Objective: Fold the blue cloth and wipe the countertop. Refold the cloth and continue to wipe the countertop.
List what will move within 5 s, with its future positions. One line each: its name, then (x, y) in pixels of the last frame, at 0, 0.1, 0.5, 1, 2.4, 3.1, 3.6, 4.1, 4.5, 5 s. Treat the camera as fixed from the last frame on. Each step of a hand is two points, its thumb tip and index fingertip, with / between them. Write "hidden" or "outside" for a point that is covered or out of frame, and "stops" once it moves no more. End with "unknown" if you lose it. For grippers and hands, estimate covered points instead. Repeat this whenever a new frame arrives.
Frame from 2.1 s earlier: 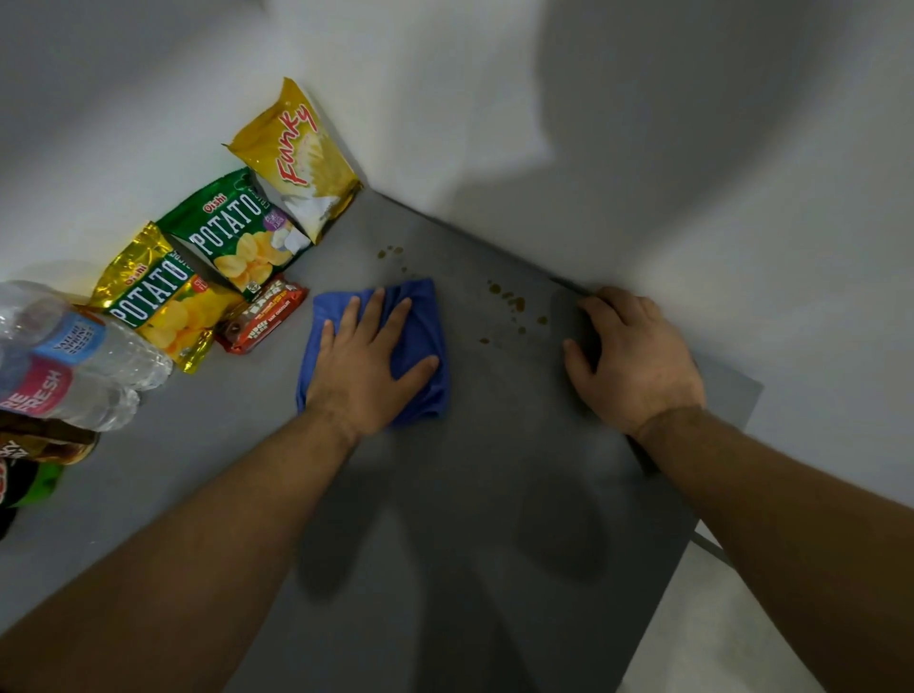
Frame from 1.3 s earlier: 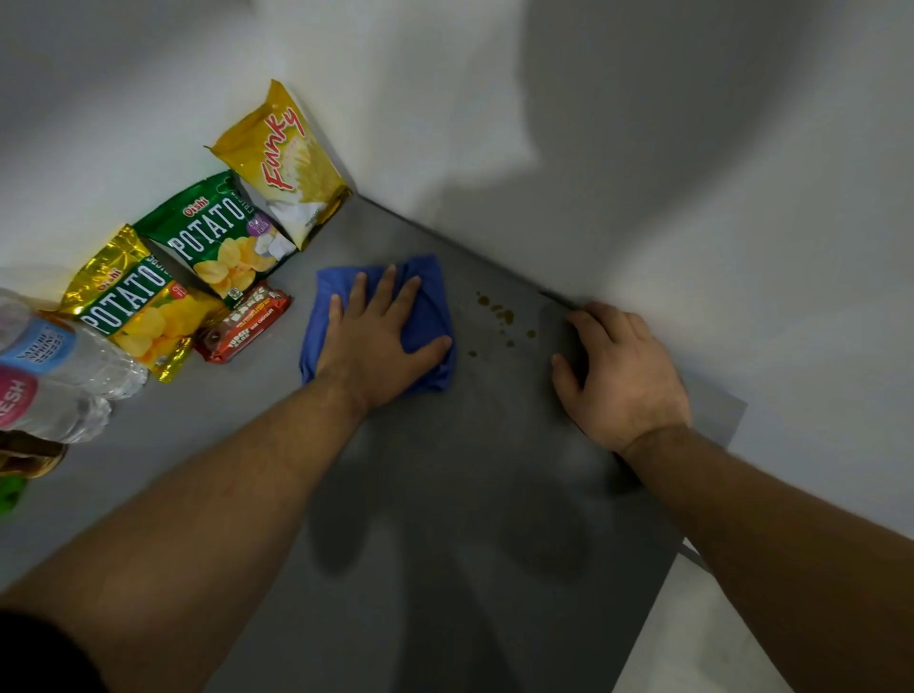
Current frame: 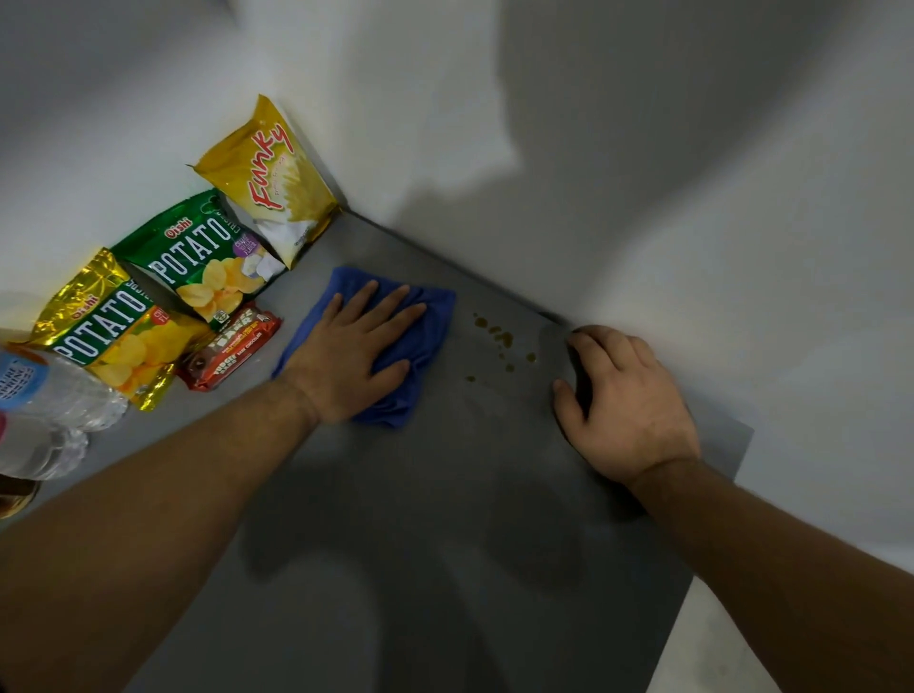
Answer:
blue cloth: (368, 346) (370, 332) (408, 374) (434, 391) (454, 391) (604, 478) (620, 498) outside outside outside
left hand: (406, 360)/(416, 303) (412, 338)/(414, 285) (452, 392)/(459, 332) (489, 413)/(493, 347) (515, 414)/(513, 338) (680, 540)/(696, 473) outside outside outside outside
right hand: (560, 382)/(578, 339) (558, 381)/(577, 339) (562, 383)/(581, 342) (564, 384)/(581, 343) (649, 398)/(639, 378) (726, 409)/(709, 403) (557, 518)/(549, 434) outside outside outside

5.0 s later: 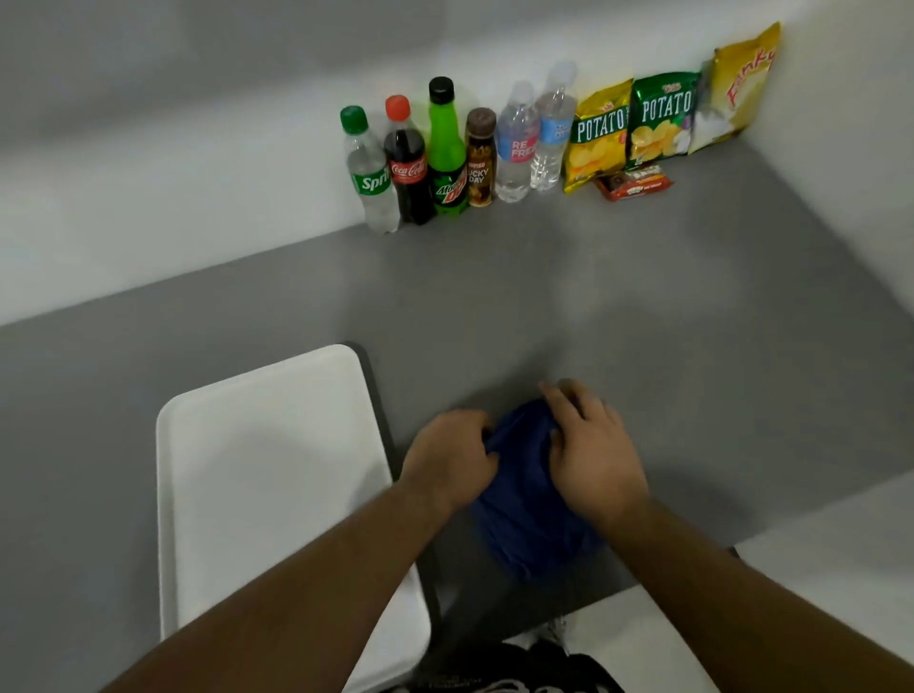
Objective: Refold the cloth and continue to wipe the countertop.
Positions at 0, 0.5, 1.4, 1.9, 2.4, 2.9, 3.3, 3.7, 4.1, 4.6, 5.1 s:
blue cloth: (534, 489) (525, 405) (504, 429) (487, 459) (458, 489) (408, 405) (402, 331) (402, 342) (453, 277) (440, 265) (551, 232)
left hand: (492, 451)/(485, 451) (476, 381)/(480, 374) (433, 413)/(437, 394) (361, 447)/(369, 433) (347, 436)/(339, 407) (345, 434)/(340, 406) (352, 435)/(345, 408) (351, 397)/(346, 370) (353, 395)/(349, 371) (388, 359)/(389, 331) (465, 339)/(467, 318)
right hand: (557, 430)/(548, 387) (587, 365)/(582, 351) (564, 389)/(545, 368) (508, 502)/(494, 461) (453, 553)/(432, 485) (396, 439)/(384, 395) (385, 353)/(380, 312) (390, 372)/(383, 332) (439, 293)/(432, 256) (422, 289)/(415, 258) (537, 249)/(529, 218)

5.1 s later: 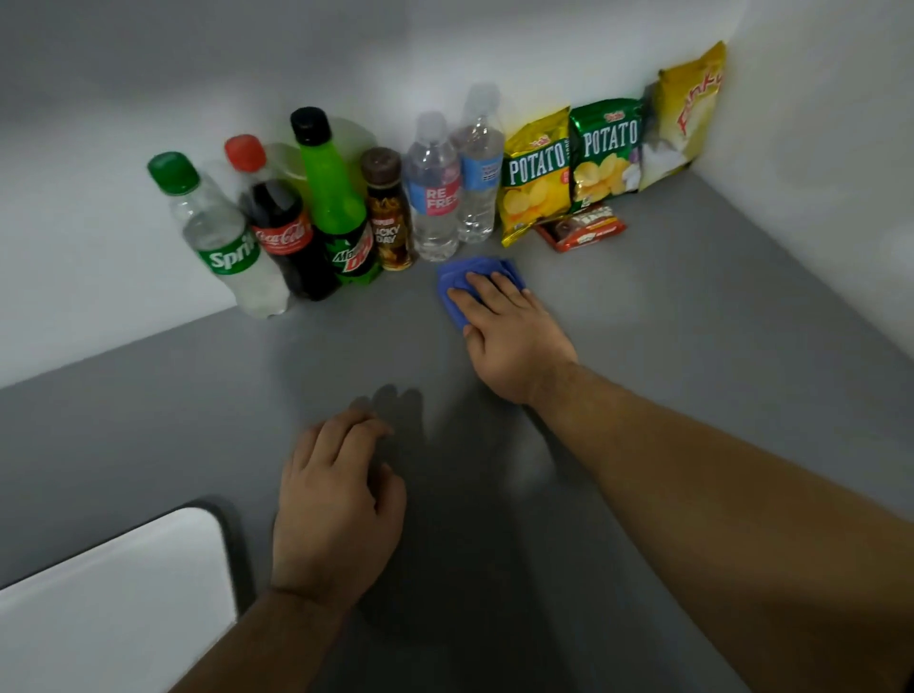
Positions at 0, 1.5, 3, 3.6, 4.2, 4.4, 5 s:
blue cloth: (486, 302) (746, 239) outside (857, 628) outside outside outside
left hand: (377, 478)/(380, 440) (566, 400)/(561, 373) (690, 509)/(670, 468) (669, 518)/(660, 480) (511, 591)/(518, 560) (476, 640)/(483, 599) outside
right hand: (470, 326)/(456, 285) (718, 240)/(728, 214) outside (834, 665)/(803, 582) outside outside outside

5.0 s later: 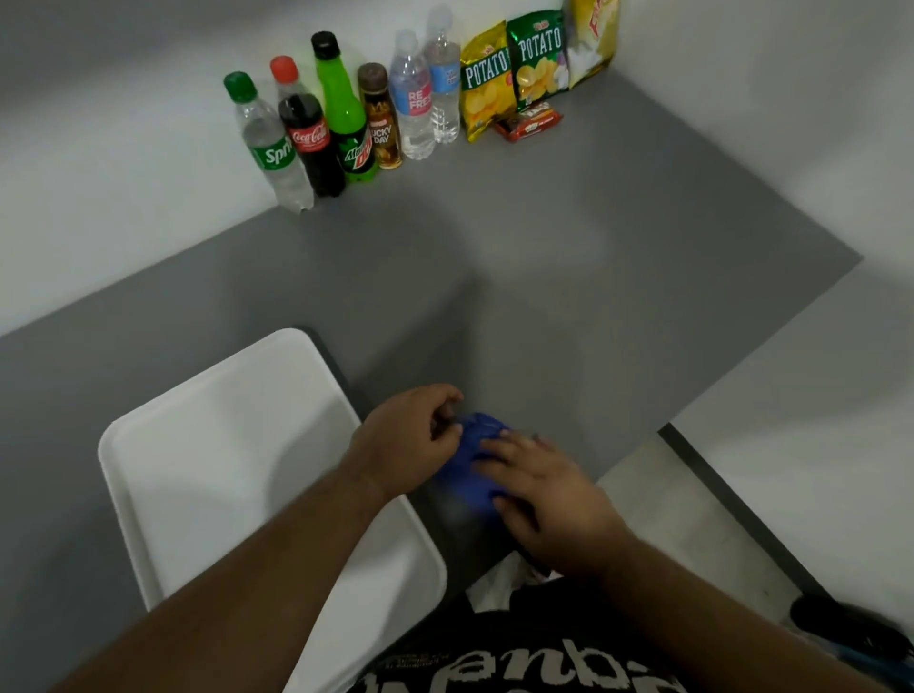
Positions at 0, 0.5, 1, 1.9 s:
blue cloth: (477, 463) (512, 498) (534, 475) (352, 606)
left hand: (456, 426)/(459, 396) (461, 459)/(466, 449) (456, 457)/(452, 452) (268, 636)/(273, 617)
right hand: (501, 500)/(477, 458) (541, 524)/(566, 506) (579, 462)/(583, 446) (412, 550)/(397, 516)

